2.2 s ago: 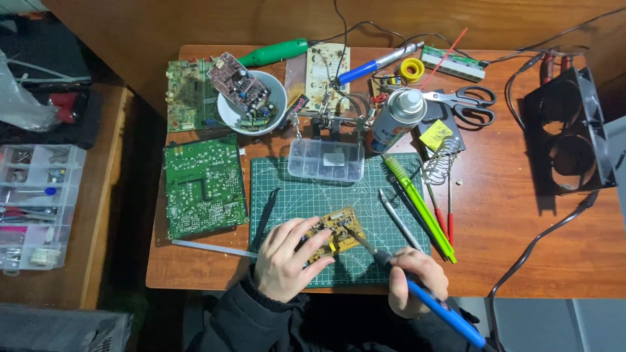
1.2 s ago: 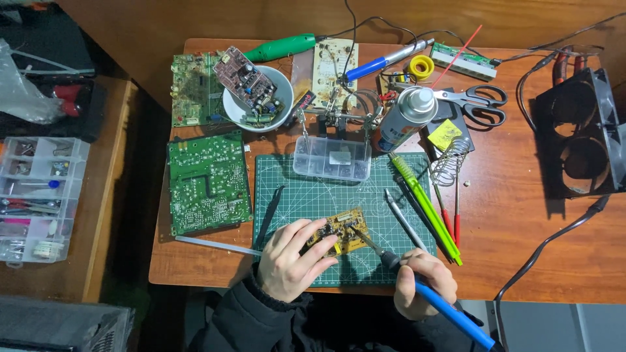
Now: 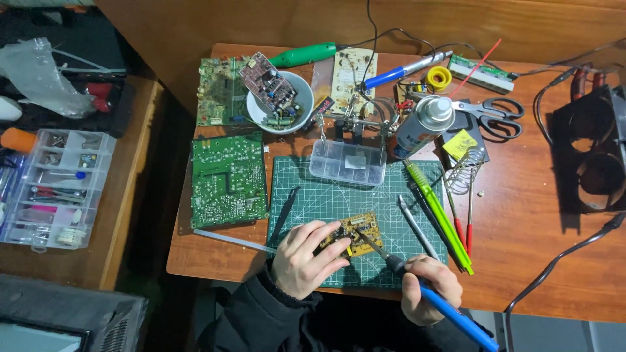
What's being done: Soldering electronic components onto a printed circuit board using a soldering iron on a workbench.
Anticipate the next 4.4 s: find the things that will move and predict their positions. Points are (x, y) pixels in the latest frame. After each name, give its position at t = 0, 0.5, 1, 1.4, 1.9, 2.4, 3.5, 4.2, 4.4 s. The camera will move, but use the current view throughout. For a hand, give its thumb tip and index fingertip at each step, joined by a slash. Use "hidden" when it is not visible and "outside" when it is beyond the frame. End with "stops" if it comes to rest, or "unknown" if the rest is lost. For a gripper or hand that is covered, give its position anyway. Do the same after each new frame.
blue soldering iron with digital display: (427, 291) (425, 295) (423, 292) (422, 286) (421, 284) (424, 281) (433, 281) stops
left hand: (348, 258)/(346, 240) (347, 259)/(341, 248) (349, 257)/(338, 235) (351, 259)/(340, 227) (347, 253)/(341, 227) (331, 241)/(345, 230) stops
right hand: (408, 274)/(407, 269) (407, 276)/(406, 272) (408, 282)/(403, 268) (409, 275)/(404, 263) (404, 268)/(403, 258) (412, 270)/(417, 260) (422, 269)/(419, 260) stops

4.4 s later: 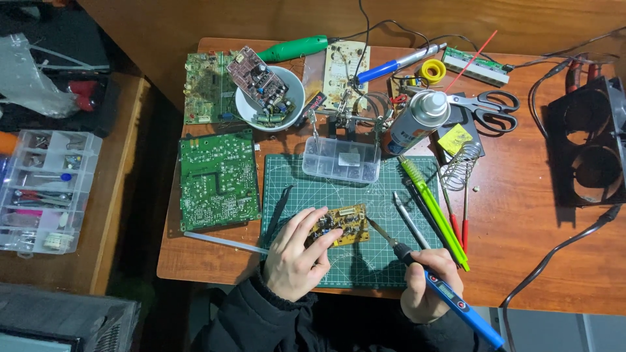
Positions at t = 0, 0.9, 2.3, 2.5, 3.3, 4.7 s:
left hand: (320, 240)/(339, 230) (319, 242)/(339, 223) (328, 247)/(338, 217) (330, 245)/(336, 218) (323, 239)/(336, 231) (321, 239)/(337, 230)
right hand: (418, 266)/(416, 257) (401, 263)/(407, 257) (415, 266)/(417, 258) (418, 263)/(417, 254) (426, 273)/(435, 269) (420, 275)/(429, 272)

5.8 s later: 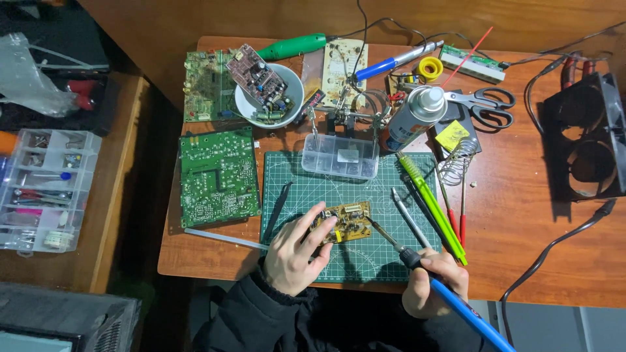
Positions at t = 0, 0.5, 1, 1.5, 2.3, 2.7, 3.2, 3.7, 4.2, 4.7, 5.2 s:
small yellow-brown circuit board: (339, 223) (333, 224) (337, 228) (342, 233) (332, 228) (325, 231) (324, 230) (325, 233) (322, 230) stops
blue soldering iron with digital display: (434, 283) (419, 261) (424, 271) (429, 266) (436, 274) (437, 276) (439, 275) (432, 279) (421, 282) (412, 280) (409, 281)
left hand: (327, 237)/(332, 219) (329, 241)/(330, 218) (337, 250)/(324, 222) (339, 258)/(331, 233) (328, 259)/(343, 234) (327, 260)/(342, 227) (345, 262)/(338, 213) (342, 250)/(329, 210) (339, 248)/(331, 213) stops
right hand: (420, 270)/(427, 264) (393, 248)/(401, 238) (395, 254)/(406, 242) (401, 250)/(413, 239) (417, 257)/(425, 249) (417, 259)/(426, 248) (419, 259)/(428, 251) (412, 264)/(415, 257) (396, 265)/(401, 261) (388, 266)/(392, 259) (384, 265)/(388, 259)

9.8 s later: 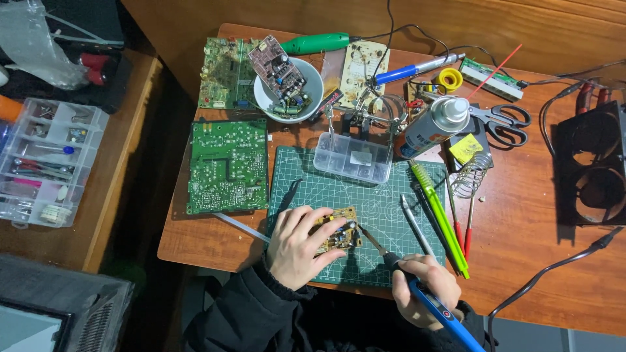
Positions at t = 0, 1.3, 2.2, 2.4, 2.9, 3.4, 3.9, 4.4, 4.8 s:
right hand: (395, 271)/(400, 265) (405, 280)/(409, 277) (404, 276)/(407, 273) (404, 277)/(409, 274) (405, 277)/(410, 274) (402, 275)/(406, 274) (402, 274)/(406, 271) (401, 274)/(406, 270) (406, 277)/(410, 274)

